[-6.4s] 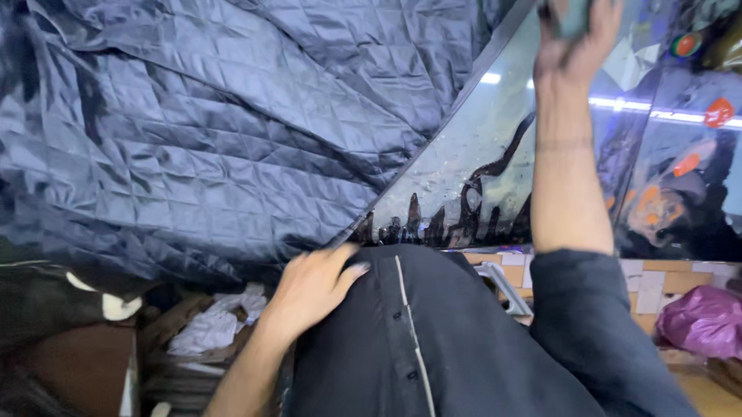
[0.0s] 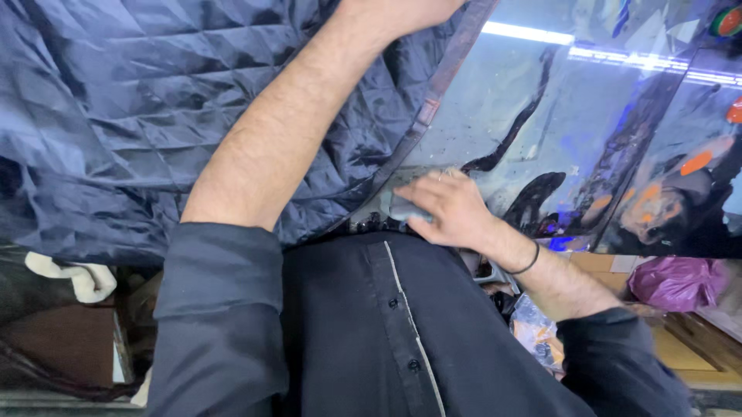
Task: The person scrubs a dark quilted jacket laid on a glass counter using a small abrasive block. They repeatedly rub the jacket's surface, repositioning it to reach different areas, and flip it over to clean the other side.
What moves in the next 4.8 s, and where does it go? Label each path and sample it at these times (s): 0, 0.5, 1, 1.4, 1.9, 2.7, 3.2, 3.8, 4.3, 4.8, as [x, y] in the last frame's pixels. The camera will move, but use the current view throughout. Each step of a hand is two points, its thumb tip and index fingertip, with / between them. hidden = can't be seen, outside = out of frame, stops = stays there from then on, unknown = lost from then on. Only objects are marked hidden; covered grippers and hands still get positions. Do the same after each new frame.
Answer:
dark leather jacket with quilted lining: hidden [186, 17] [211, 60] [227, 88] [249, 134] [261, 158] [272, 145] [275, 139] [269, 142] [252, 162]
green and orange sponge block: [408, 206] [510, 113] [521, 111] [543, 63] [527, 42] [443, 162] [543, 68] [611, 34] [488, 103] [473, 103]
right hand: [418, 196]/[409, 172] [509, 122]/[533, 100] [521, 110]/[546, 94] [539, 76]/[558, 47] [533, 49]/[518, 42] [471, 155]/[451, 149] [552, 85]/[534, 69] [591, 43]/[614, 18] [517, 92]/[513, 72] [465, 132]/[466, 112]

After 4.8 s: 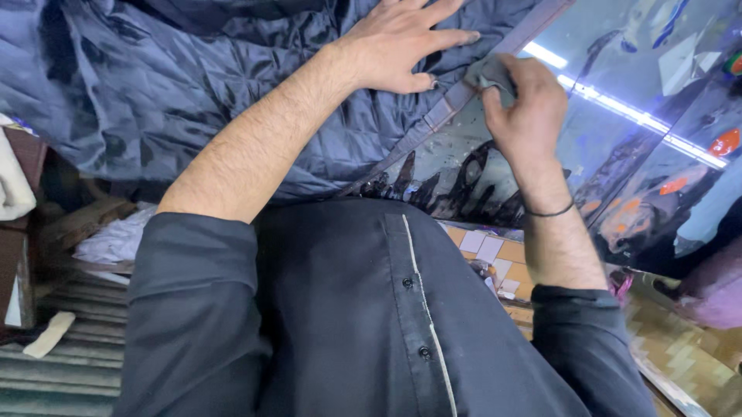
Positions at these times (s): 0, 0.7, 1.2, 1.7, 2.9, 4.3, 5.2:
dark leather jacket with quilted lining: [220, 81] [213, 10] outside outside [271, 15] outside hidden
green and orange sponge block: [490, 76] outside [580, 107] [564, 123] [483, 131] [500, 155] [519, 176]
left hand: [425, 87]/[469, 40] outside unknown
right hand: [473, 107]/[480, 84] [584, 19]/outside [590, 94]/[600, 82] [571, 127]/[581, 115] [472, 136]/[487, 118] [502, 158]/[518, 145] [528, 177]/[532, 171]

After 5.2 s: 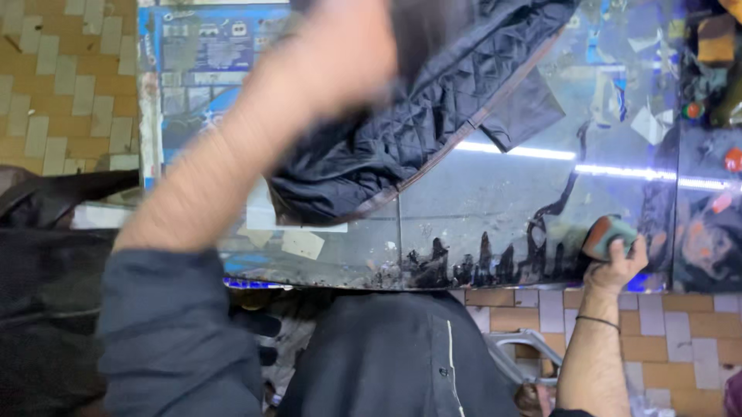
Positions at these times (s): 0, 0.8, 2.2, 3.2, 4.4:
dark leather jacket with quilted lining: hidden [486, 139] [477, 114] [524, 132] [322, 108]
green and orange sponge block: [609, 239] [699, 223] [432, 183] [517, 220] hidden
right hand: [618, 238]/[619, 231] [709, 229]/[707, 210] [434, 203]/[434, 178] [522, 232]/[525, 210] [688, 119]/[667, 93]

